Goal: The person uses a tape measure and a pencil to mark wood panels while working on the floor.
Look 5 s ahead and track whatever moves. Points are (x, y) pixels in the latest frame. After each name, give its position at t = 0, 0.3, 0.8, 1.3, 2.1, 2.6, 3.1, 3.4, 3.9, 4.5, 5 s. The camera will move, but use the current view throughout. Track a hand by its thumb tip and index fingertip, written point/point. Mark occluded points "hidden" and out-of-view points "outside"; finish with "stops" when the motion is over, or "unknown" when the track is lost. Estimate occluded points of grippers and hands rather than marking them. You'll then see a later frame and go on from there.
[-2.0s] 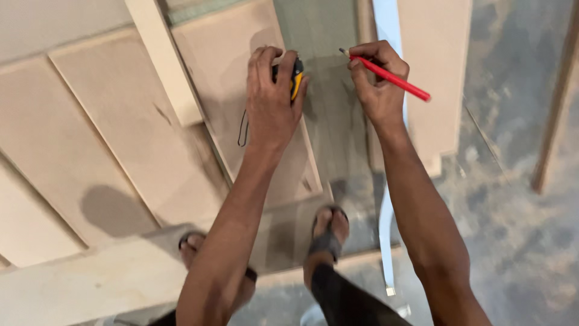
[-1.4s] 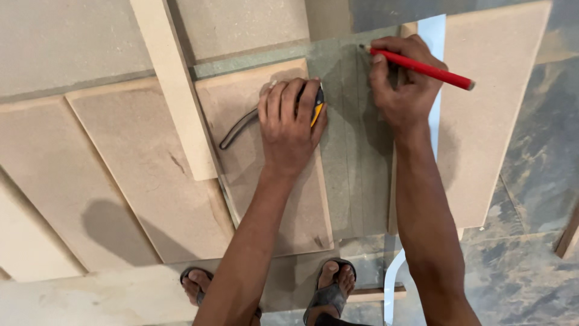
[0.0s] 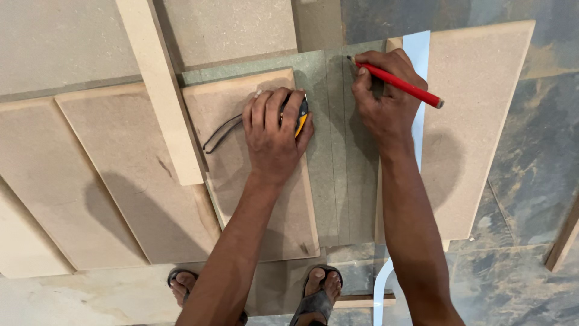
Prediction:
yellow and black tape measure: (297, 114) (297, 114) (290, 122) (251, 114) (251, 114) (251, 114) (251, 114) (251, 114) (251, 114) (251, 114) (268, 146)
red pencil: (397, 82) (398, 122) (341, 146) (333, 152) (327, 143) (326, 136) (326, 134) (327, 135) (331, 140) (360, 227) (444, 259)
light blue edge banding strip: (417, 149) (417, 149) (373, 177) (350, 202) (345, 195) (347, 189) (355, 186) (355, 186) (346, 205) (354, 206) (435, 235)
left hand: (311, 114)/(300, 91) (311, 114)/(300, 91) (304, 120)/(296, 94) (306, 125)/(317, 94) (310, 123)/(320, 84) (311, 118)/(324, 78) (315, 122)/(326, 76) (315, 118)/(325, 76) (313, 117)/(325, 78) (282, 114)/(301, 81) (284, 159)/(274, 127)
right hand: (364, 67)/(359, 59) (390, 83)/(378, 76) (339, 141)/(340, 114) (329, 149)/(325, 126) (321, 134)/(326, 110) (317, 127)/(327, 103) (315, 125)/(329, 101) (317, 127)/(328, 102) (322, 135)/(332, 109) (348, 221)/(366, 204) (427, 245)/(459, 242)

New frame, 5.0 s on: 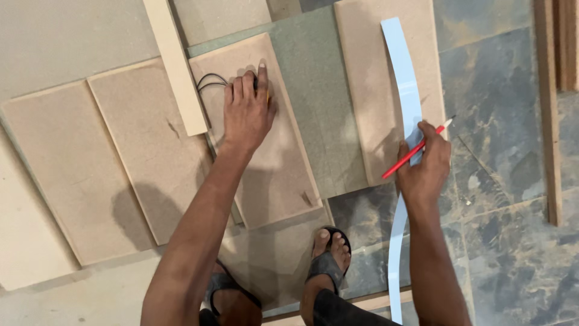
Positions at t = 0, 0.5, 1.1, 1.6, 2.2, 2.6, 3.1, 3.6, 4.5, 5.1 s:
yellow and black tape measure: (258, 89) (249, 99) stops
red pencil: (418, 148) (406, 131) (354, 46) (348, 12) (345, 14) (345, 14) (344, 14) (346, 12) (345, 13) (397, 49)
light blue edge banding strip: (413, 154) (405, 134) (403, 101) stops
left hand: (272, 101)/(260, 65) (317, 84)/(314, 50) (307, 81)/(305, 49) stops
right hand: (403, 145)/(423, 124) (393, 128)/(405, 108) (345, 35)/(338, 24) (320, 12)/(317, 2) (318, 13)/(314, 4) (318, 12)/(314, 4) (318, 11)/(315, 3) (319, 11)/(316, 1) (318, 11)/(314, 3) (389, 18)/(384, 12)

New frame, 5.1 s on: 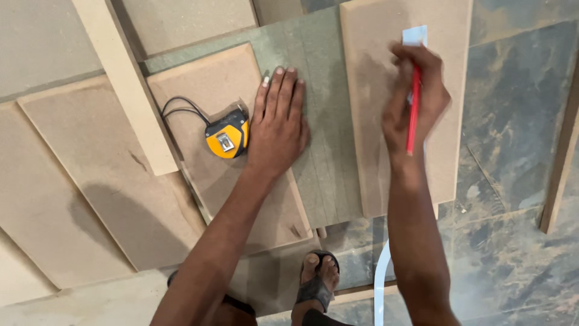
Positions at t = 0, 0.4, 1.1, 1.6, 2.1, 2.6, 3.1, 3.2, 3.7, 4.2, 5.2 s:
yellow and black tape measure: (227, 135) (235, 130) (327, 186) (317, 133) (303, 134) (297, 133) (300, 138) (301, 139) (302, 139) (273, 141) (196, 190)
red pencil: (413, 104) (426, 178) (446, 196) (431, 160) (434, 175) (436, 176) (437, 178) (438, 178) (439, 178) (428, 166) (265, 191)
light blue edge banding strip: (405, 168) (410, 167) (415, 201) (409, 182) (410, 174) (409, 171) (411, 168) (412, 168) (411, 174) (416, 155) (427, 169)
left hand: (300, 118)/(299, 79) (261, 138)/(228, 103) (336, 197)/(339, 166) (326, 140)/(329, 122) (313, 139)/(318, 120) (308, 136)/(312, 119) (311, 142)/(314, 121) (311, 142)/(314, 121) (311, 144)/(316, 122) (280, 143)/(281, 121) (201, 186)/(190, 167)
right hand: (408, 61)/(403, 52) (419, 144)/(417, 130) (409, 171)/(413, 161) (406, 149)/(444, 134) (413, 154)/(448, 143) (414, 154)/(450, 144) (417, 155)/(452, 145) (416, 155)/(452, 145) (418, 154)/(453, 143) (406, 151)/(435, 138) (251, 189)/(253, 162)

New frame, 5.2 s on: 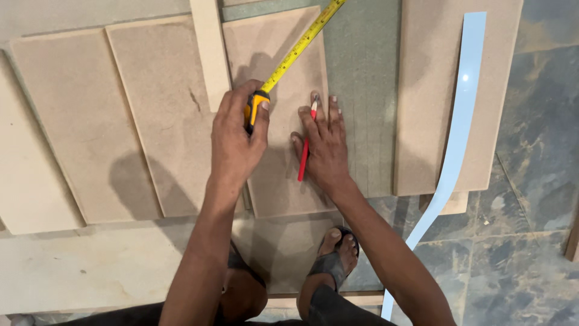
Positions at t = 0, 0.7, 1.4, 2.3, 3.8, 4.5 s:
yellow and black tape measure: (256, 109) (298, 29) (317, 3) (311, 11) (272, 23) (273, 21)
red pencil: (308, 139) (337, 176) (422, 36) (413, 2) (403, 5) outside
narrow beveled wood panel: (282, 113) (282, 165) stops
wide beveled wood panel: (455, 91) (455, 91) (456, 85) (436, 102) stops
left hand: (263, 102)/(258, 82) (303, 34)/(306, 12) (324, 3)/outside (324, 9)/outside outside outside
right hand: (293, 137)/(302, 107) (325, 168)/(334, 147) (403, 39)/(423, 4) outside outside outside

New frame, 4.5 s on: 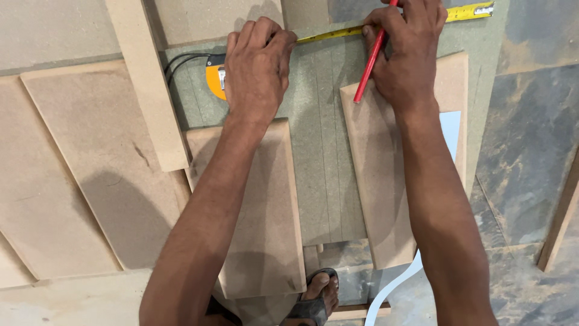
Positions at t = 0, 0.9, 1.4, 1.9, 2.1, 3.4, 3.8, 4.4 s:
red pencil: (374, 54) (371, 61) (411, 62) (398, 51) (403, 37) stops
right hand: (370, 30)/(372, 28) (373, 33)/(371, 28) (393, 30)/(384, 17) (361, 43)/(354, 36) (358, 41)/(354, 37) stops

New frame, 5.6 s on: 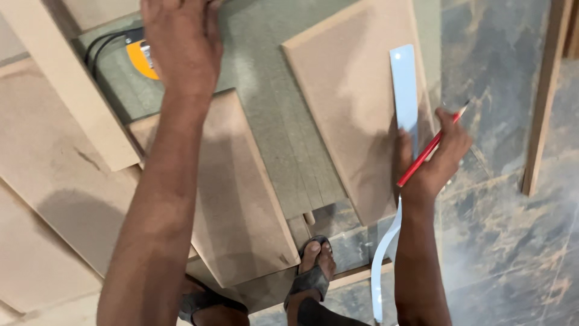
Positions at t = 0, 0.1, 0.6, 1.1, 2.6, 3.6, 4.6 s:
yellow and black tape measure: (145, 54) (147, 57) (202, 99) (188, 225) outside (223, 228) (206, 248)
red pencil: (432, 145) (429, 167) (469, 188) (375, 170) (337, 275) (366, 254) (362, 201)
light blue edge banding strip: (404, 181) (409, 185) (444, 222) (417, 242) stops
narrow beveled wood panel: (222, 190) (222, 190) (222, 190) (222, 190) (232, 184) (43, 236) (43, 236)
wide beveled wood panel: (366, 104) (366, 104) (366, 104) (378, 111) (412, 262) stops
left hand: (206, 8)/outside (208, 9)/(211, 4) (195, 32)/(191, 37) (168, 167)/(171, 162) outside (245, 211)/(246, 207) (249, 220)/(252, 216)
right hand: (405, 131)/(440, 110) (394, 155)/(438, 135) (458, 173)/(479, 169) (341, 171)/(376, 142) (307, 273)/(309, 249) (352, 235)/(350, 229) (344, 190)/(347, 184)

